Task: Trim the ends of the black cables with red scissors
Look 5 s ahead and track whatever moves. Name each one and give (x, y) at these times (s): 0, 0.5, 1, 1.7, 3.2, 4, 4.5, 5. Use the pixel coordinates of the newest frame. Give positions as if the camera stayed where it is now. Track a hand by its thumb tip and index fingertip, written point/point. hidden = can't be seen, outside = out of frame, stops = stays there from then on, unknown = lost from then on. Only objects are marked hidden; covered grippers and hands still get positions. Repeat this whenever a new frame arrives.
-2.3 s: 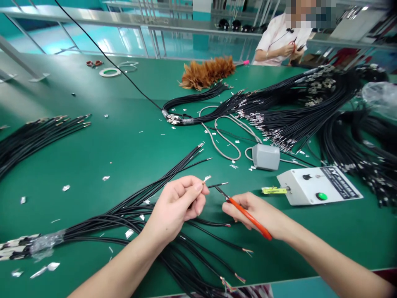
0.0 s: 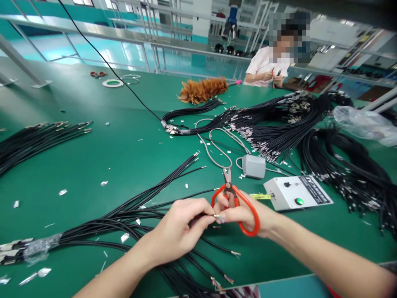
red-handled scissors: (232, 199) (236, 182) (233, 195) (227, 197) (206, 195) (207, 195) (247, 186) (246, 196)
black cable: (208, 216) (198, 200) (201, 197) (197, 196) (183, 186) (184, 187) (220, 219) (220, 219)
black cable: (203, 192) (203, 192) hidden hidden hidden hidden (211, 193) (218, 200)
left hand: (211, 214)/(213, 224) (206, 193)/(207, 201) (207, 192)/(207, 203) (201, 191)/(206, 187) (189, 177)/(197, 174) (193, 177)/(199, 175) (213, 206)/(217, 211) (216, 200)/(219, 201)
right hand: (220, 225)/(227, 213) (231, 180)/(233, 180) (208, 192)/(223, 194) (204, 190)/(216, 193) (196, 188)/(207, 195) (197, 190)/(207, 198) (238, 173)/(233, 184) (226, 191)/(232, 191)

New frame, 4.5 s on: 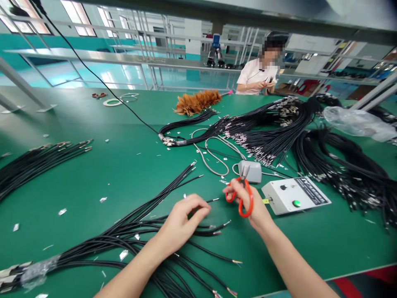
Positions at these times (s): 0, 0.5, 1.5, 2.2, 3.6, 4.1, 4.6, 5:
red-handled scissors: (242, 192) (241, 202) (238, 212) (236, 215) (238, 211) (241, 211) (241, 212) (236, 212)
black cable: (207, 202) (213, 208) (206, 206) (204, 210) (203, 209) (203, 212) stops
left hand: (210, 214)/(215, 219) (212, 209)/(216, 209) (209, 205)/(210, 217) (209, 211)/(211, 217) (210, 209)/(208, 218) (212, 211)/(209, 219) (209, 214)/(210, 220) (207, 213)/(207, 220)
right hand: (232, 180)/(229, 191) (221, 198)/(228, 199) (214, 211)/(219, 211) (214, 213)/(221, 211) (215, 203)/(224, 207) (216, 204)/(226, 207) (217, 208)/(226, 207) (214, 206)/(223, 207)

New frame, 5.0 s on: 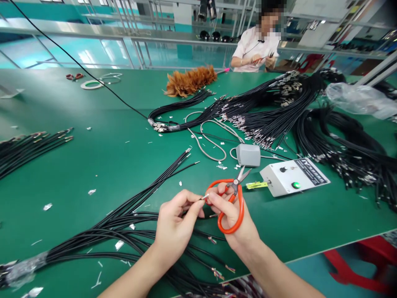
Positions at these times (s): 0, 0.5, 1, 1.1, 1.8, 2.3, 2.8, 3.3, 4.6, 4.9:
red-handled scissors: (233, 199) (232, 193) (230, 223) (231, 222) (232, 219) (233, 222) (227, 218) (232, 221) (239, 200) (233, 214)
black cable: (197, 201) (196, 197) (196, 198) (196, 199) (196, 204) (194, 199) (194, 200) (195, 201) (206, 212) (210, 220)
left hand: (203, 201)/(203, 209) (203, 196)/(204, 203) (204, 196)/(203, 203) (204, 197)/(202, 205) (205, 202)/(204, 210) (204, 195)/(199, 206) (204, 196)/(201, 207) (205, 199)/(200, 207) (211, 212)/(213, 222) (214, 219)/(216, 233)
right hand: (210, 194)/(219, 194) (207, 190)/(219, 192) (206, 224)/(230, 225) (205, 223)/(228, 225) (206, 220)/(233, 222) (208, 222)/(234, 223) (202, 220)/(224, 223) (207, 222)/(229, 226) (222, 210)/(228, 207) (225, 218)/(225, 214)

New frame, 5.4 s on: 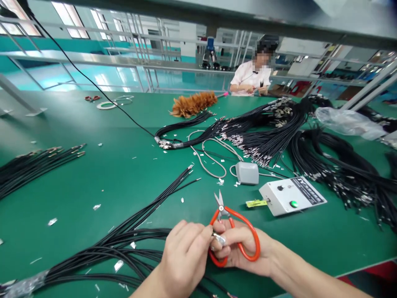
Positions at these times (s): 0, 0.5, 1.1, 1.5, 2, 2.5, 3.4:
red-handled scissors: (228, 228) (255, 200) (233, 217) (231, 216) (221, 221) (242, 206) (230, 213)
black cable: (210, 234) (197, 219) (196, 219) (199, 220) (202, 223) (202, 225) (202, 221)
left hand: (205, 239)/(215, 236) (202, 219)/(204, 225) (199, 219)/(202, 226) (199, 220)/(204, 224) (205, 225)/(214, 228) (210, 224)/(207, 230) (208, 219)/(210, 221)
right hand: (218, 248)/(221, 233) (233, 207)/(243, 205) (211, 218)/(220, 217) (208, 215)/(217, 216) (220, 217)/(221, 220) (217, 208)/(226, 208) (211, 210)/(219, 212)

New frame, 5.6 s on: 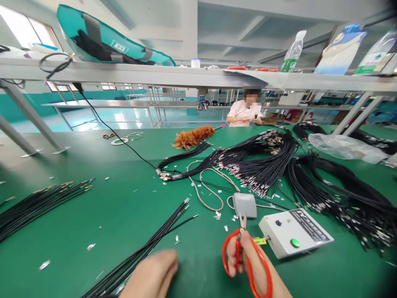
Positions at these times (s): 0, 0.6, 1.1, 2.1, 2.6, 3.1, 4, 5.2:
red-handled scissors: (244, 252) (225, 243) (227, 252) (221, 259) (221, 255) outside (228, 285) (226, 283)
black cable: (184, 222) (194, 251) (194, 258) (193, 268) (191, 268) (190, 263) (192, 266) (198, 297)
left hand: (173, 265)/(176, 278) (199, 249)/(203, 259) (197, 253)/(200, 266) (201, 259)/(194, 269) (198, 257)/(198, 278) (197, 255)/(197, 269) (199, 262)/(196, 277) (206, 289)/outside
right hand: (242, 229)/(231, 256) (205, 235)/(208, 242) (208, 248)/(214, 247) (203, 251)/(210, 254) (200, 248)/(209, 251) (206, 292)/outside (198, 290)/outside (213, 286)/(217, 285)

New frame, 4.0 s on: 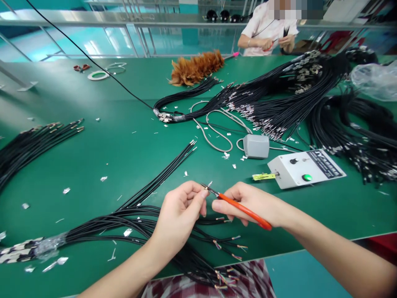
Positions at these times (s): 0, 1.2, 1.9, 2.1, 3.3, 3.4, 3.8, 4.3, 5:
red-handled scissors: (239, 207) (239, 206) (239, 216) (254, 183) (252, 194) (253, 194) (252, 197) (250, 230) (233, 237)
black cable: (201, 193) (208, 213) (205, 204) (204, 201) (208, 205) (208, 205) (210, 200) (205, 198) (205, 198)
left hand: (210, 191)/(208, 201) (217, 209)/(212, 228) (207, 209)/(214, 213) (213, 201)/(214, 207) (221, 203)/(221, 204) (221, 201)/(222, 198) (218, 200)/(220, 204) (210, 188)/(207, 193) (209, 193)/(209, 197)
right hand: (211, 210)/(234, 223) (225, 208)/(231, 207) (232, 238)/(233, 220) (232, 194)/(240, 189) (224, 200)/(237, 195) (223, 199)/(237, 193) (223, 200)/(237, 195) (235, 206)/(230, 243) (222, 211)/(223, 253)

